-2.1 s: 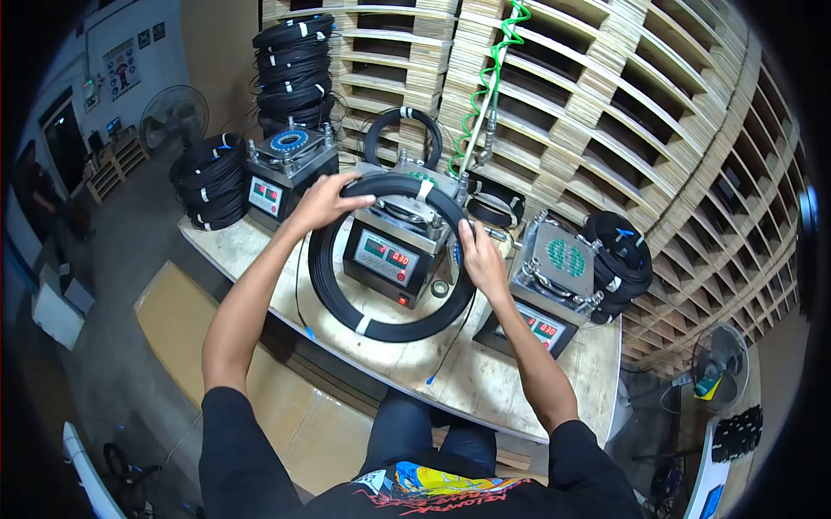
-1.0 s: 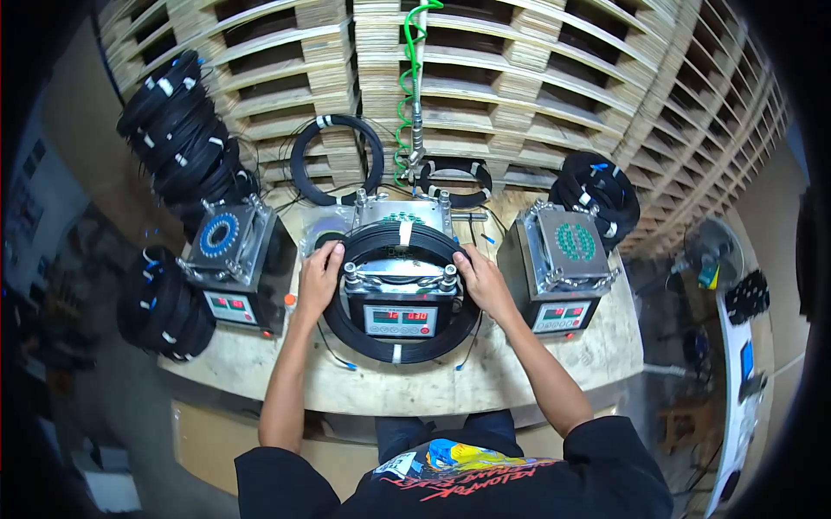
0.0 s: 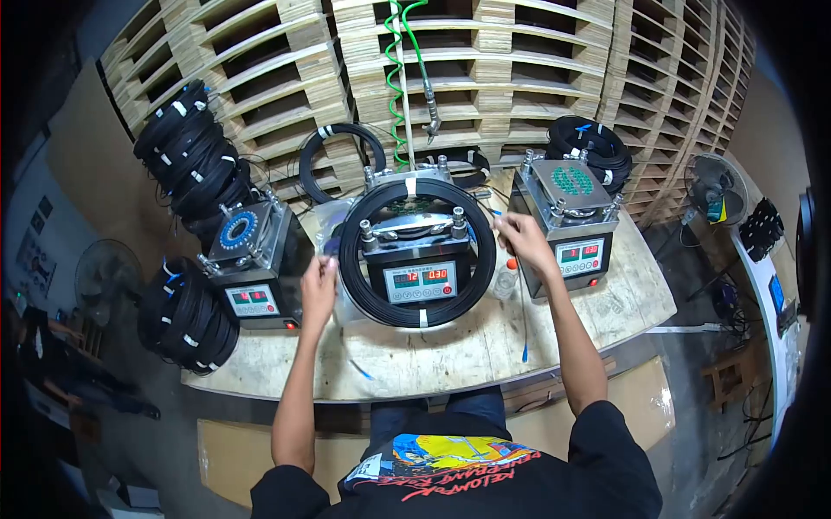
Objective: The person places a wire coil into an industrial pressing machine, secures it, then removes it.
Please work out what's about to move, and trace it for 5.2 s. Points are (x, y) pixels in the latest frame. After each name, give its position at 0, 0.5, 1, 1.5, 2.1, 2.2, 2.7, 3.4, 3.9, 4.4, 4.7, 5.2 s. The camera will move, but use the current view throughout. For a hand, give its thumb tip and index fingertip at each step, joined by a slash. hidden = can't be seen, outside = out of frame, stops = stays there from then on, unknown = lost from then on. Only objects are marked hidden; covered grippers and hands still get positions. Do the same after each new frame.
black cable coil with white tape: (417, 254) (417, 248) (413, 246) (416, 250) (419, 246) (419, 244) (416, 241) (415, 243) (415, 241) stops
left hand: (333, 264)/(335, 269) (422, 278)/(438, 285) (347, 278)/(348, 275) (352, 175)/(356, 165) (375, 164)/(374, 159) (374, 164)/(373, 160) (372, 161)/(371, 156) (374, 160)/(373, 156) (380, 159)/(376, 158) (386, 167)/(382, 164) (385, 165)/(381, 162) (390, 170)/(387, 164)
right hand: (496, 223)/(494, 232) (449, 271)/(443, 291) (493, 262)/(488, 255) (466, 160)/(465, 150) (427, 159)/(428, 157) (429, 157)/(427, 152) (418, 161)/(421, 155) (419, 160)/(420, 155) (424, 176)/(421, 169) (422, 175)/(415, 171) stops

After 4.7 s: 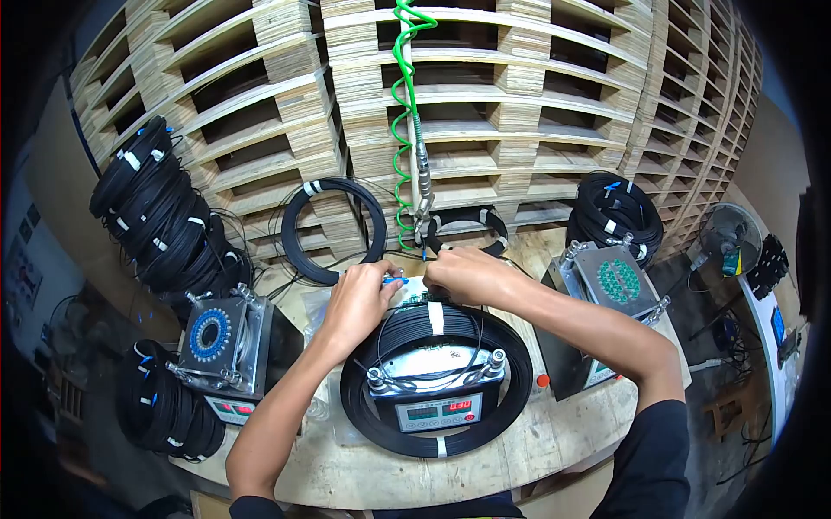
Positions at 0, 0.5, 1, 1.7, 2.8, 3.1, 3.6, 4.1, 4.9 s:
left hand: (398, 282)/(391, 272) (405, 290)/(400, 278) (399, 285)/(393, 279) (399, 288)/(405, 285) (406, 289)/(408, 283) (409, 286)/(415, 281) (411, 292)/(415, 284) (418, 293)/(410, 285) (428, 275)/(437, 268)
right hand: (447, 288)/(440, 286) (441, 285)/(433, 281) (439, 286)/(433, 283) (448, 292)/(438, 285) (443, 294)/(440, 283) (445, 293)/(439, 284) (444, 293)/(440, 284) (443, 296)/(437, 286) (451, 246)/(464, 250)

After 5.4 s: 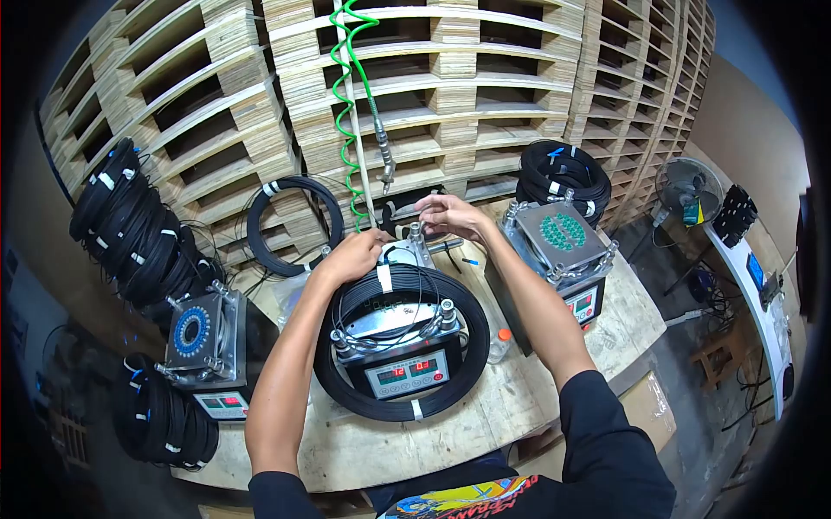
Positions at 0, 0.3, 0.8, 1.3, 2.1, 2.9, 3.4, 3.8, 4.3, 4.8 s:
left hand: (377, 245)/(386, 239) (377, 248)/(387, 239) (375, 250)/(388, 239) (368, 226)/(370, 224) (320, 241)/(323, 251) (307, 243)/(304, 246) (308, 246)/(305, 244) (309, 322)/(306, 314) (353, 355)/(338, 354) (328, 352)/(322, 354)
right hand: (423, 214)/(417, 209) (409, 217)/(414, 215) (406, 214)/(406, 221) (412, 251)/(410, 238) (433, 253)/(429, 249) (436, 252)/(431, 250) (437, 257)/(433, 255) (436, 257)/(429, 254) (457, 294)/(452, 280) (454, 298)/(455, 282)

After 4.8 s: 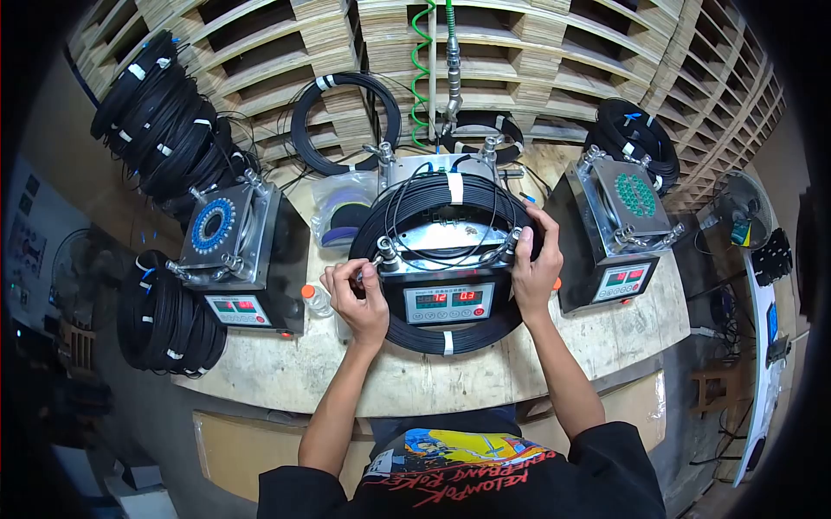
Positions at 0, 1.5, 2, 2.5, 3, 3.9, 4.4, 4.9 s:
left hand: (371, 264)/(363, 265) (374, 261)/(356, 234) (374, 262)/(356, 235) (378, 265)/(354, 235) (378, 286)/(347, 262) (373, 287)/(346, 263) (377, 289)/(347, 267) (370, 284)/(356, 282)
right hand: (527, 229)/(531, 212) (529, 259)/(546, 256) (532, 261)/(549, 259) (511, 272)/(545, 250) (478, 319)/(515, 282) (542, 244)/(527, 245) (549, 244)/(534, 242) (529, 259)/(546, 255)

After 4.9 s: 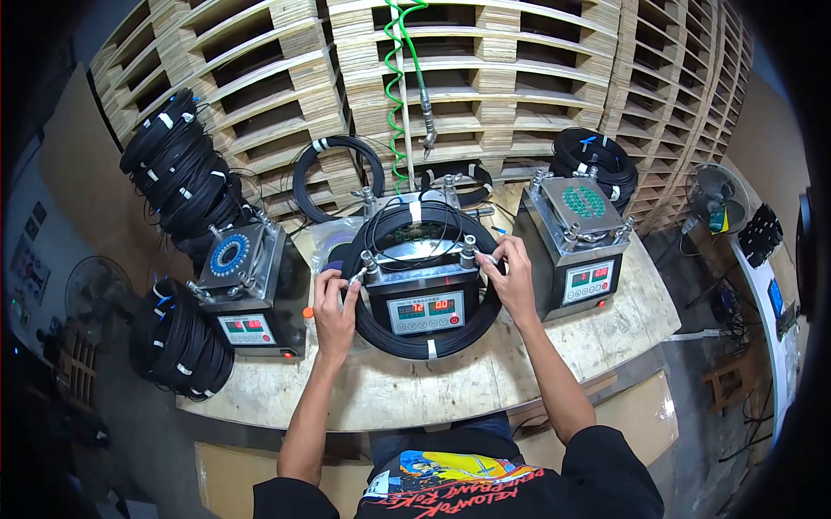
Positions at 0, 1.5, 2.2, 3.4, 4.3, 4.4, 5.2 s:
left hand: (355, 284)/(345, 286) (359, 183)/(371, 203) (356, 188)/(358, 201) (373, 189)/(364, 195) (368, 184)/(363, 191) stops
right hand: (480, 258)/(496, 255) (455, 173)/(459, 176) (456, 177)/(455, 178) (448, 175)/(454, 176) (449, 182)/(446, 173) (447, 182)/(446, 171) (451, 177)/(451, 176)

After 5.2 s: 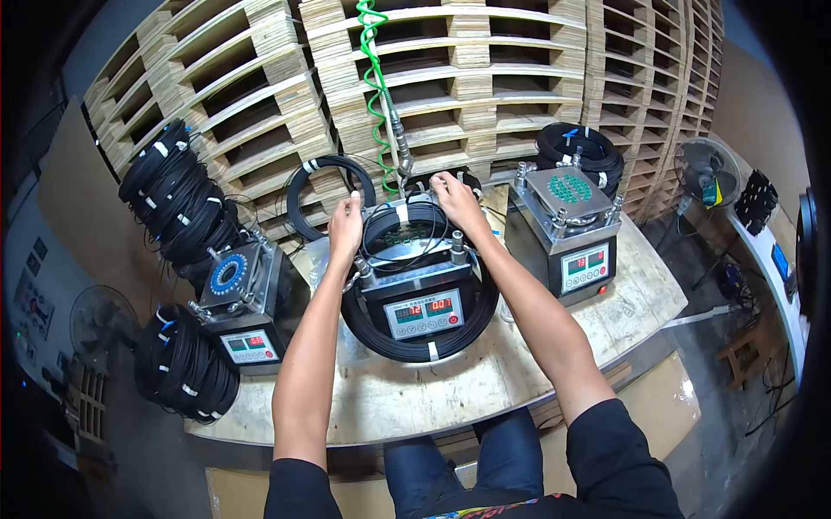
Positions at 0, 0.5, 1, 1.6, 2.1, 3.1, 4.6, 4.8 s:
left hand: (354, 193)/(352, 205) (355, 195)/(353, 206) (358, 203)/(353, 204) (358, 213)/(357, 205) (351, 219)/(354, 203) (353, 206)/(345, 203) stops

